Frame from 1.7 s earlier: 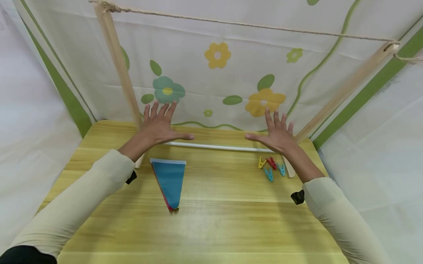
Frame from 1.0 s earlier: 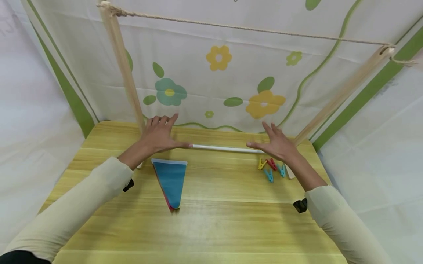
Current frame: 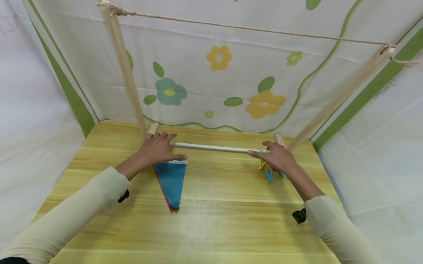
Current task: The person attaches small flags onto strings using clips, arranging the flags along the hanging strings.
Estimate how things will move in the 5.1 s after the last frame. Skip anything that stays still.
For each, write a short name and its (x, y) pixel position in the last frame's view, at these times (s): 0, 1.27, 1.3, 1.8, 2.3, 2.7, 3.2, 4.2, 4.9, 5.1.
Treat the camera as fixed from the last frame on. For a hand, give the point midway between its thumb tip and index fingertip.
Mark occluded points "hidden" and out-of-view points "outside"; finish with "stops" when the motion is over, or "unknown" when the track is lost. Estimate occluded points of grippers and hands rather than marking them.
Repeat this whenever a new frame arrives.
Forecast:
blue triangular flag: (171, 180) (171, 180) (171, 180) (171, 179) (170, 175) (172, 171) (177, 164) (179, 144) (182, 134) (182, 130)
yellow clip: (261, 165) (260, 168) (260, 168) (261, 169) (261, 168) hidden hidden (260, 155) (254, 144) (253, 141)
left hand: (180, 146) (165, 162) (165, 162) (163, 163) (162, 159) (166, 154) (172, 147) (170, 128) (171, 116) (171, 111)
right hand: (257, 148) (259, 162) (259, 162) (256, 161) (255, 161) (255, 162) (258, 159) (256, 148) (250, 137) (248, 134)

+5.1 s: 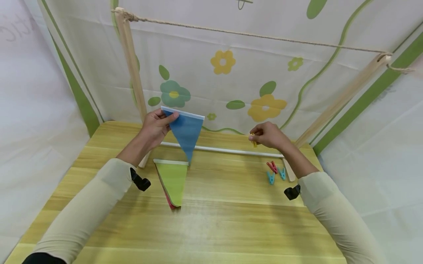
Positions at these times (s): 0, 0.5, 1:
blue triangular flag: (186, 131) (185, 121) (187, 110)
yellow clip: (254, 142) (252, 133) (248, 125)
left hand: (176, 112) (173, 101) (173, 91)
right hand: (250, 136) (248, 128) (244, 119)

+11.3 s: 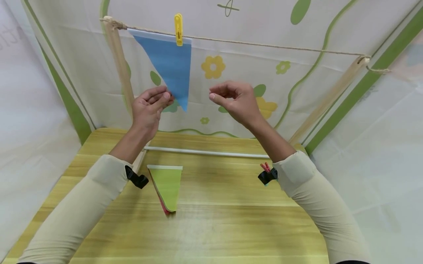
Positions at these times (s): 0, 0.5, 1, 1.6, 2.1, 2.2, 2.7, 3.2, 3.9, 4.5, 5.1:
left hand: (166, 89) (168, 99) (167, 109) (171, 116) (172, 125) (172, 127) (172, 136) (172, 146) (170, 157) (167, 165) (166, 167)
right hand: (210, 93) (218, 106) (225, 118) (234, 131) (243, 141) (244, 143) (250, 151) (258, 160) (264, 170) (267, 176) (260, 177)

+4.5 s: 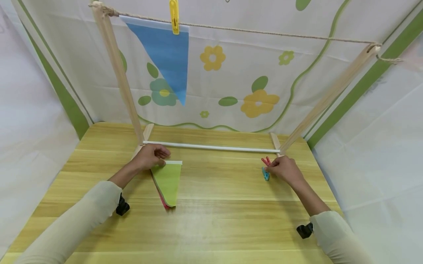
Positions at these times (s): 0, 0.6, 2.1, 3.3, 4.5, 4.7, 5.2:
yellow triangular flag: (167, 180) (168, 180) (173, 173) (180, 161) (190, 144) (191, 140) (195, 133)
blue clip: (266, 175) (265, 175) (257, 166) (259, 163) (261, 154) (261, 151) (262, 145)
green triangular flag: hidden hidden (180, 187) (170, 177) stops
left hand: (166, 161) (165, 162) (168, 155) (168, 146) (177, 128) (179, 124) (180, 117)
right hand: (268, 171) (261, 172) (253, 163) (254, 156) (257, 146) (256, 144) (257, 139)

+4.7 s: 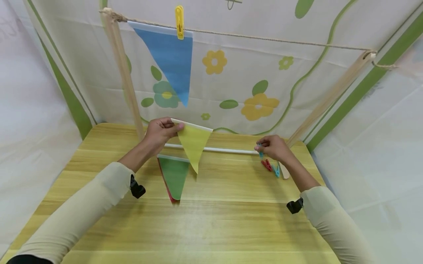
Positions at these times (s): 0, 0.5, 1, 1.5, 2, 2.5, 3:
yellow triangular flag: (194, 141) (197, 134) (201, 127) (208, 121) (215, 116) (220, 109) (219, 93)
blue clip: (261, 153) (262, 146) (262, 141) (262, 137) (261, 129) (258, 112) (255, 99)
left hand: (181, 125) (183, 118) (189, 108) (196, 102) (202, 95) (205, 84) (202, 68)
right hand: (256, 146) (257, 141) (258, 135) (258, 131) (256, 121) (253, 106) (249, 92)

